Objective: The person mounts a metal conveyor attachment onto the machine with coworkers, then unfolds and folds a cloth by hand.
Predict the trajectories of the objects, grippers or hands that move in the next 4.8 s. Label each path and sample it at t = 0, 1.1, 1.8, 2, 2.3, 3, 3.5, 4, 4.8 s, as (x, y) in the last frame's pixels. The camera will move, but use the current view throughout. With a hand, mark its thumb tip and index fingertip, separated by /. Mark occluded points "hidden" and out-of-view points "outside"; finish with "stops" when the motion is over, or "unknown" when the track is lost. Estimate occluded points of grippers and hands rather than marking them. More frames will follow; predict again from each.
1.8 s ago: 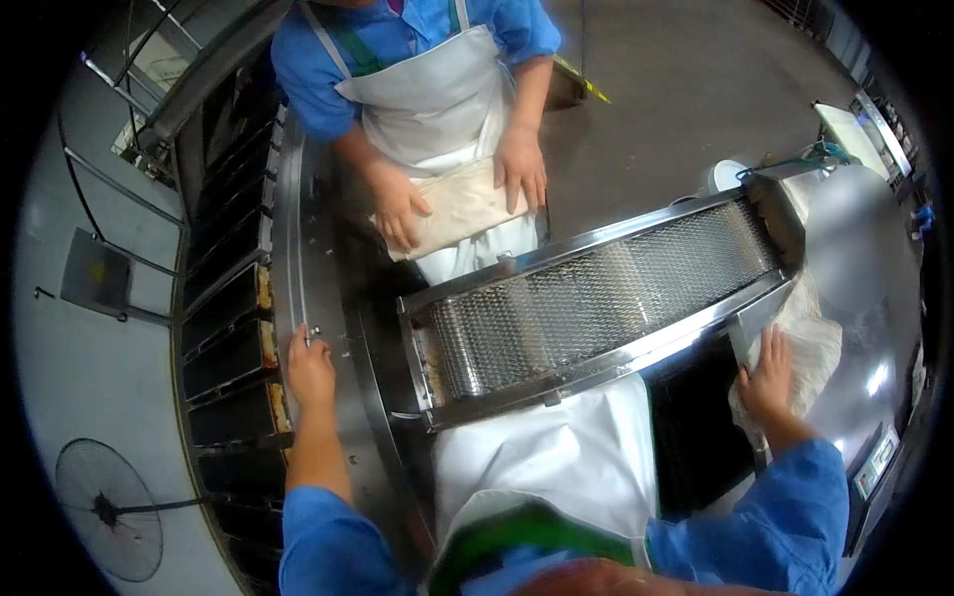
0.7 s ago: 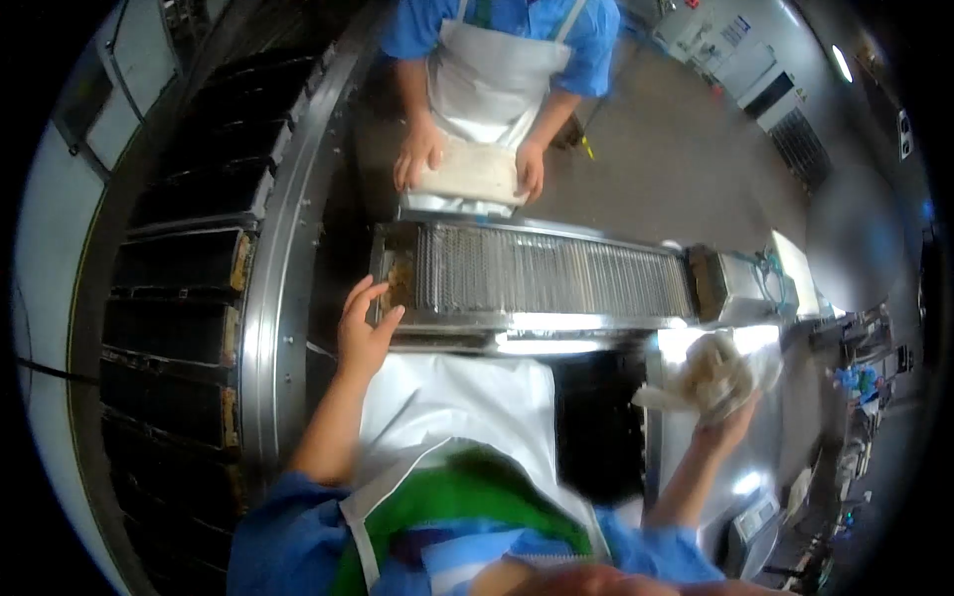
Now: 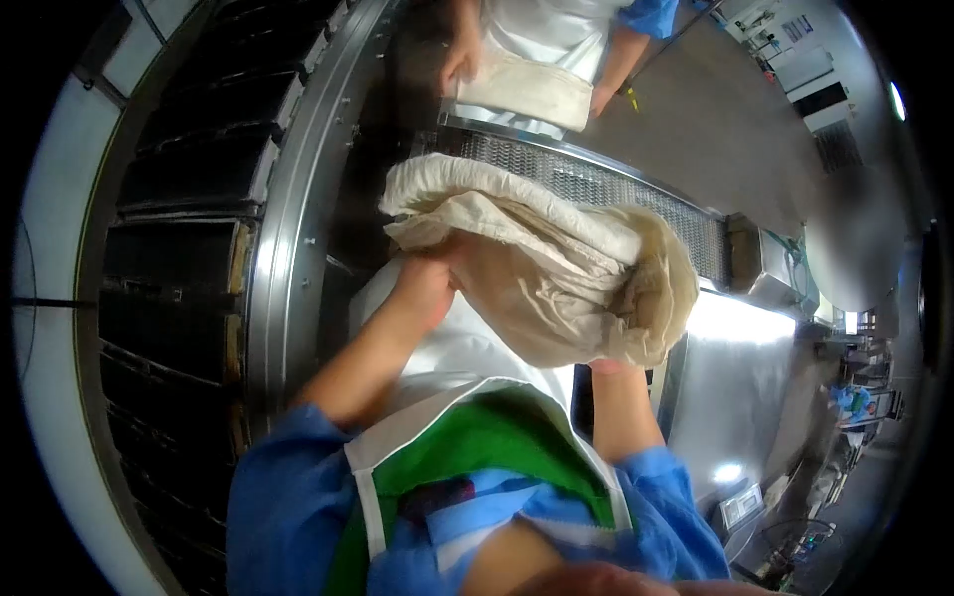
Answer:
off-white cloth: (549, 265) (575, 359) (706, 333) (692, 336) (637, 319) (621, 280) (548, 315) (563, 306) (527, 329)
left hand: (452, 232)/(464, 214) (422, 330)/(412, 323) (488, 299)/(500, 272) (540, 309)/(542, 293) (544, 311)/(551, 276) (554, 305)/(552, 302) (522, 333)/(521, 290) (520, 343)/(539, 269) (508, 333)/(525, 290)
right hand: (660, 283)/(629, 229) (746, 385)/(743, 339) (772, 362)/(769, 319) (767, 371)/(766, 320) (756, 341)/(747, 311) (692, 308)/(665, 264) (668, 349)/(661, 313) (647, 367)/(651, 308) (611, 367)/(600, 355)

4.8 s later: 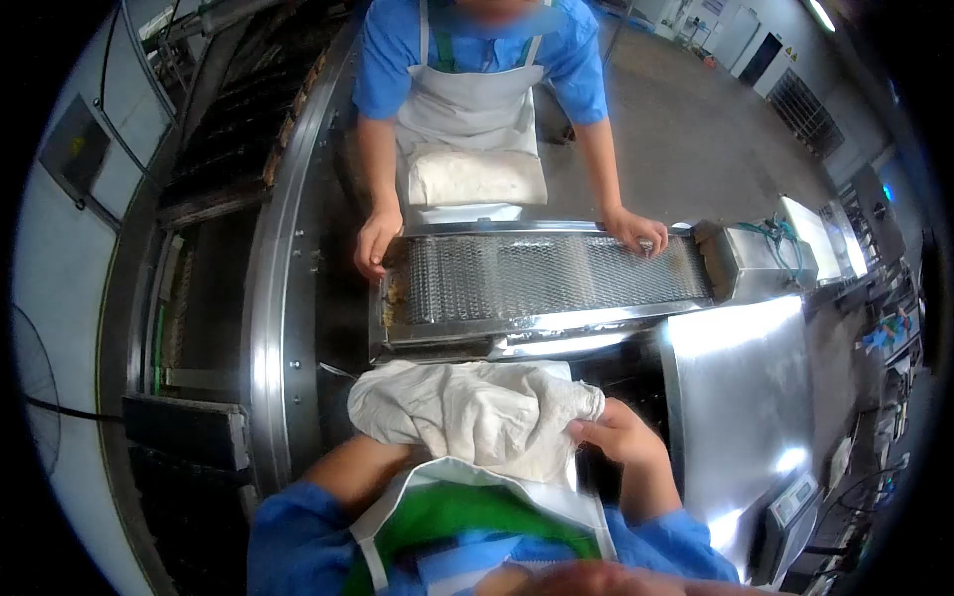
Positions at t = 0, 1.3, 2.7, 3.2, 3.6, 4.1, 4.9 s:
off-white cloth: (477, 414) (561, 378) (525, 410) (521, 410) (525, 411) (488, 349) (512, 362)
left hand: (455, 422)/(471, 379) (464, 364)/(453, 306) (439, 424)/(448, 404) (440, 430)/(428, 362) (414, 432)/(420, 415) (378, 312)/(382, 317) (538, 419)/(534, 370)
right hand: (570, 430)/(558, 421) (710, 394)/(705, 380) (616, 437)/(615, 420) (610, 439)/(615, 397) (637, 419)/(640, 403) (606, 305)/(602, 300) (546, 370)/(517, 359)

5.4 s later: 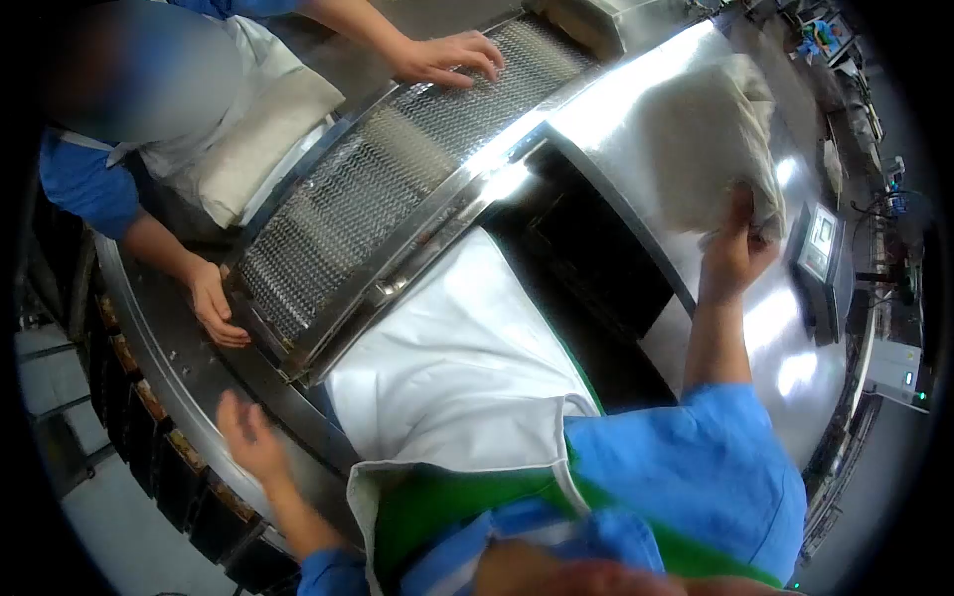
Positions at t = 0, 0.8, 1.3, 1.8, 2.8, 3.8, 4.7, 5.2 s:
off-white cloth: (715, 146) (645, 179) (632, 172) (632, 162) stops
left hand: (251, 410)/(228, 393) (202, 419)/(181, 413) (208, 386)/(188, 373) (200, 382)/(185, 366) (190, 386)/(183, 363) (193, 391)/(184, 363) (194, 392)/(189, 368) (193, 391)/(191, 368)
right hand: (740, 192)/(743, 169) (581, 155)/(612, 114) (598, 160)/(601, 105) (596, 161)/(595, 112) stops

